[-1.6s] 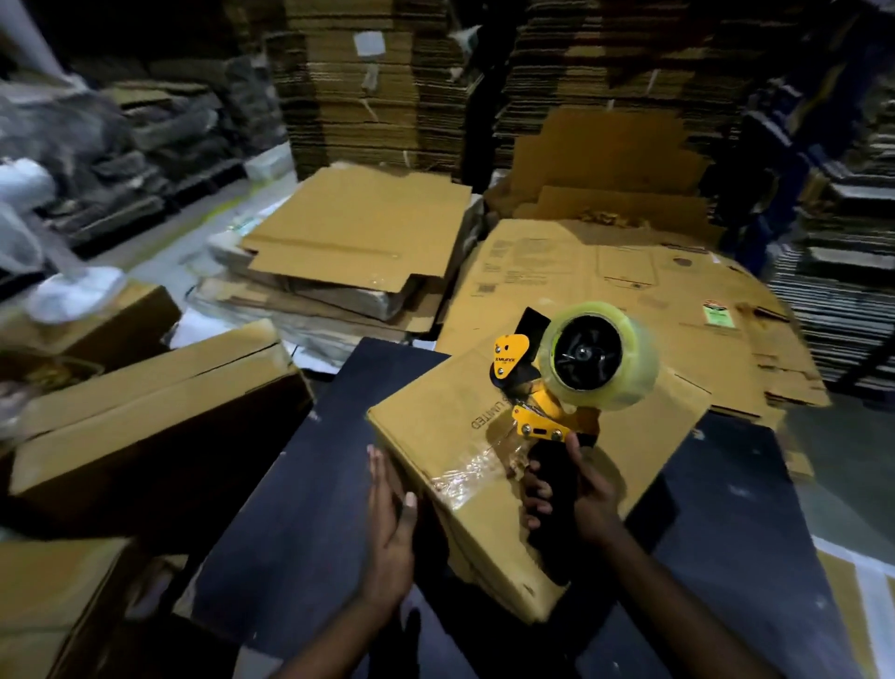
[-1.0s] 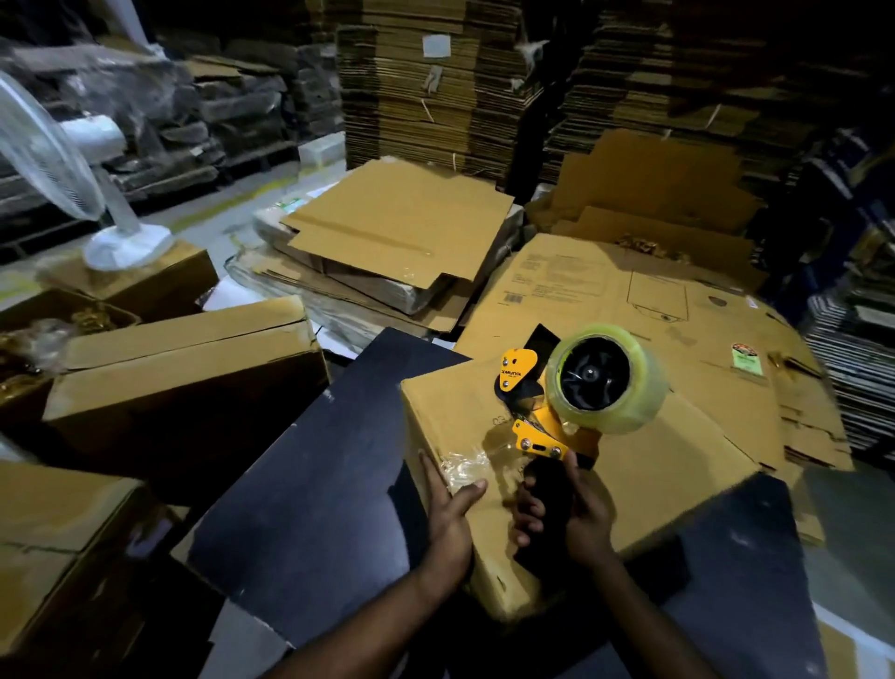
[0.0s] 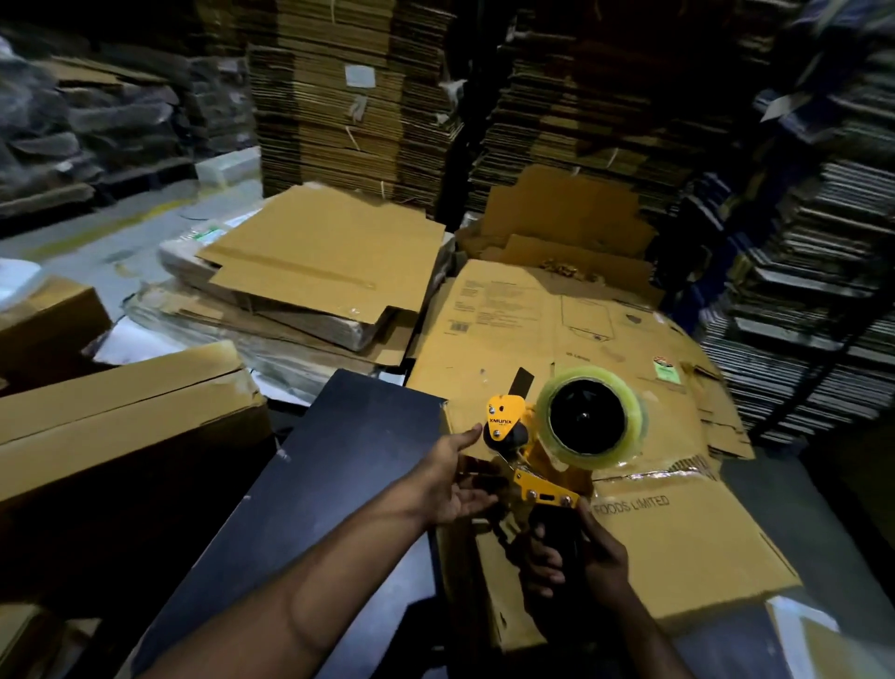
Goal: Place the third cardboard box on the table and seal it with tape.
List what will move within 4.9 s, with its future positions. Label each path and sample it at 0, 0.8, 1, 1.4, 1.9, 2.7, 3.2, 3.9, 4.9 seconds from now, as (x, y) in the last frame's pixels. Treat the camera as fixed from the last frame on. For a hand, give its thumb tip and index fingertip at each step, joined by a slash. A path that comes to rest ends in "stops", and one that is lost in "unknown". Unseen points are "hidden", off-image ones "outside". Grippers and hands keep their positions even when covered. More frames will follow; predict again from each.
brown Patanjali cardboard box: (629, 521) (629, 521) (629, 521) (629, 521) (629, 521) (629, 521) (629, 521) (629, 521) (550, 451)
yellow tape dispenser with clear tape roll: (552, 455) (562, 464) (559, 463) (558, 463) (528, 463) (495, 459) (483, 445) (480, 442) (507, 556)
left hand: (484, 431)/(496, 471) (490, 452)/(501, 467) (488, 460)/(501, 469) (492, 441)/(501, 461) (461, 437)/(466, 444) (453, 387)/(453, 391) (459, 387)/(452, 385) (450, 367)/(431, 357) (471, 389)/(464, 395)
right hand: outside (560, 502)/(515, 523) (561, 501)/(520, 526) (560, 500)/(518, 527) (525, 516)/(516, 542) (485, 500)/(490, 527) (470, 478)/(460, 522) (472, 481)/(463, 512) (491, 638)/outside

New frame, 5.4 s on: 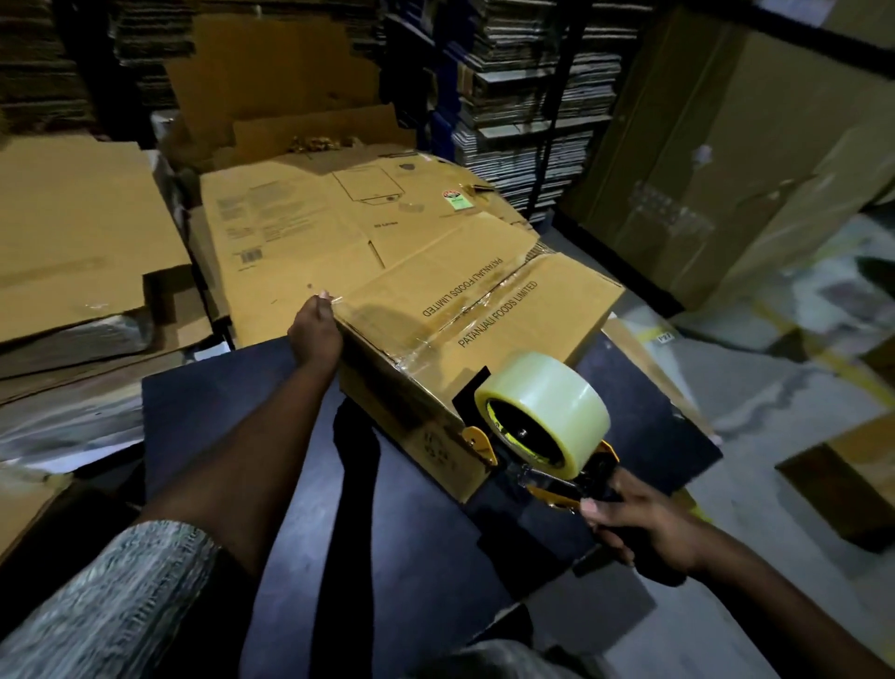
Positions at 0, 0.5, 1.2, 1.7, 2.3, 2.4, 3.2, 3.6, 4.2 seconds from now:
brown Patanjali cardboard box: (468, 333) (473, 308) (474, 263) (481, 246) (486, 257) (489, 249) (494, 265) (499, 274) (521, 275)
yellow tape dispenser with clear tape roll: (540, 445) (547, 418) (515, 368) (518, 370) (514, 370) (513, 370) (511, 407) (524, 426) (551, 444)
left hand: (320, 296)/(330, 311) (311, 283)/(316, 314) (397, 311)/(370, 298) (365, 283)/(341, 272) (353, 258)/(338, 262) (380, 269)/(358, 252) (428, 323)/(445, 311) (469, 344)/(492, 332) (496, 379)/(492, 375)
right hand: (580, 522)/(589, 507) (573, 484)/(572, 488) (533, 419)/(540, 442) (534, 419)/(535, 440) (531, 418)/(531, 442) (532, 419)/(531, 445) (535, 449)/(524, 432) (549, 475)/(535, 437) (569, 492)/(553, 444)

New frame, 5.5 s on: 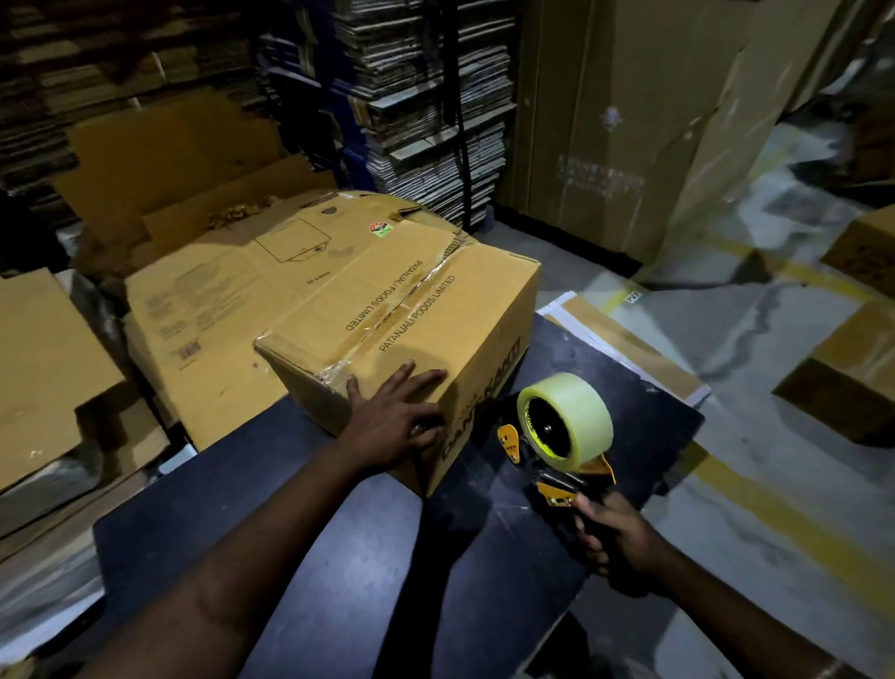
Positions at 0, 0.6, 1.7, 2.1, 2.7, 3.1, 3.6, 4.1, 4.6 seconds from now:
brown Patanjali cardboard box: (406, 333) (399, 337) (406, 449) (406, 449) (390, 449) stops
yellow tape dispenser with clear tape roll: (557, 451) (549, 409) (382, 386) (356, 403) (352, 401) (455, 329) (519, 317) (544, 300) (528, 304)
left hand: (441, 429)/(448, 417) (434, 430)/(422, 373) (192, 558)/(216, 524) (238, 526)/(247, 504) (225, 491)/(242, 483) (389, 375)/(408, 396) (446, 343)/(451, 343) (458, 285)/(453, 296) (431, 279)/(420, 288)
right hand: (574, 502)/(581, 528) (560, 464)/(558, 488) (398, 436)/(405, 472) (378, 454)/(394, 490) (385, 445)/(403, 484) (490, 376)/(492, 416) (552, 364)/(555, 397) (564, 340)/(560, 375) (539, 335)/(537, 382)

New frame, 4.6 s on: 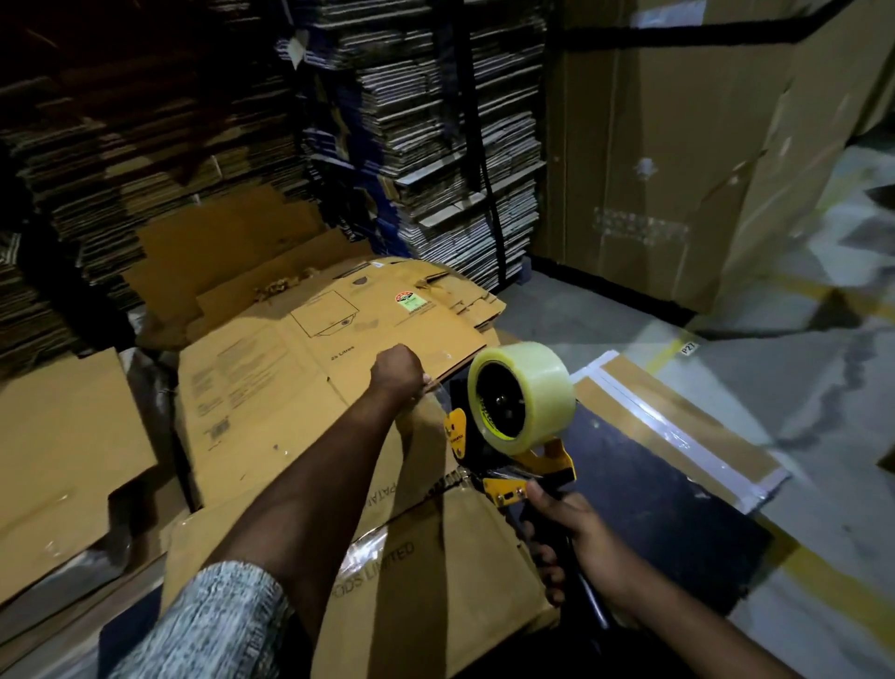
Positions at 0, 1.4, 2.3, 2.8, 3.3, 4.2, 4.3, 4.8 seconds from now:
brown Patanjali cardboard box: (385, 560) (385, 560) (385, 560) (374, 564) (352, 534) (347, 557) (346, 558) (345, 534)
yellow tape dispenser with clear tape roll: (513, 441) (487, 430) (577, 574) (605, 601) (557, 493) (559, 488) stops
left hand: (431, 377)/(418, 390) (425, 391)/(423, 400) (424, 390)/(419, 395) (458, 444)/(455, 424) (412, 408)/(419, 394) (484, 472)/(479, 466) (478, 457)/(476, 448) (408, 387)/(388, 383)
right hand: (521, 488)/(528, 536) (487, 464)/(505, 514) (613, 663)/outside outside (583, 551)/(600, 602) (592, 541)/(604, 591) stops

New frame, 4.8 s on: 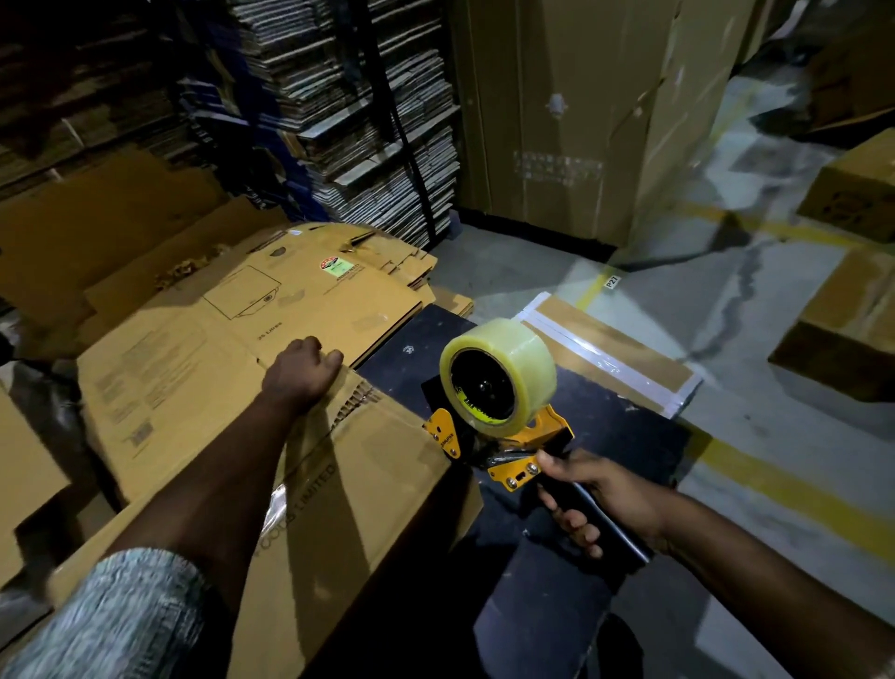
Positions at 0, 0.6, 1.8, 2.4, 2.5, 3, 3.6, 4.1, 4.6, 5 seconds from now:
brown Patanjali cardboard box: (301, 511) (303, 503) (260, 522) (267, 524) (267, 523) (262, 525) (260, 521) (270, 525) (262, 546) (269, 549)
yellow tape dispenser with clear tape roll: (498, 417) (502, 418) (531, 467) (553, 492) (551, 491) (550, 500) (542, 486) (580, 427) (546, 421) (530, 421)
left hand: (340, 351)/(320, 351) (337, 348)/(338, 365) (455, 441)/(458, 444) (471, 436)/(467, 431) (470, 438)/(474, 425) (466, 448)/(480, 429) (469, 453)/(476, 447) (483, 446)/(477, 439) (479, 446)/(476, 427) (469, 436)/(479, 428)
right hand: (534, 461)/(550, 505) (537, 458)/(550, 503) (577, 532)/(592, 561) (607, 567)/(617, 591) (604, 568)/(616, 590) (598, 571)/(612, 598) (573, 547)/(589, 580) (585, 484)/(599, 496) (570, 456)/(600, 449) (560, 450)/(580, 438)

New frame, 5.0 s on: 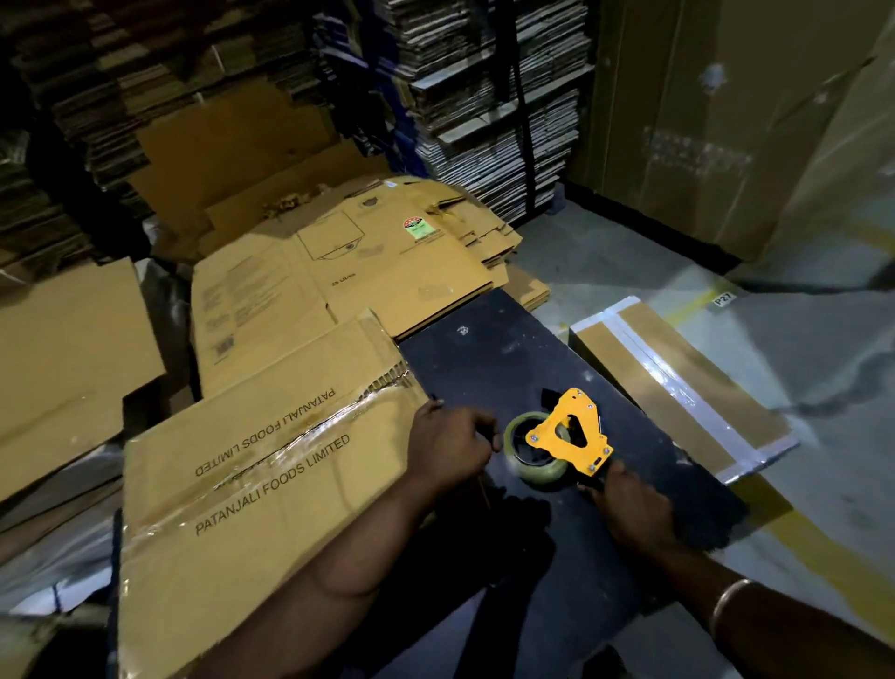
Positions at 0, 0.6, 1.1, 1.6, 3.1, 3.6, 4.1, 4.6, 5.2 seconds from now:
brown Patanjali cardboard box: (280, 490) (297, 480) (295, 472) (300, 473) (308, 454) (314, 456) (318, 474) (312, 504) (279, 563)
left hand: (480, 447)/(494, 442) (489, 439)/(501, 415) (430, 420)/(433, 394) (430, 423)/(403, 379) (409, 377)/(406, 356) (387, 310)/(375, 301) (363, 326)/(356, 331) (350, 336)/(353, 358) (147, 566)/(129, 535)
right hand: (584, 481)/(612, 475) (491, 472)/(496, 439) (465, 487)/(474, 455) (427, 398)/(425, 377) (394, 402)/(410, 359) (395, 398)/(409, 370) (393, 416)/(396, 395) (370, 462)/(377, 392) (354, 496)/(353, 431)

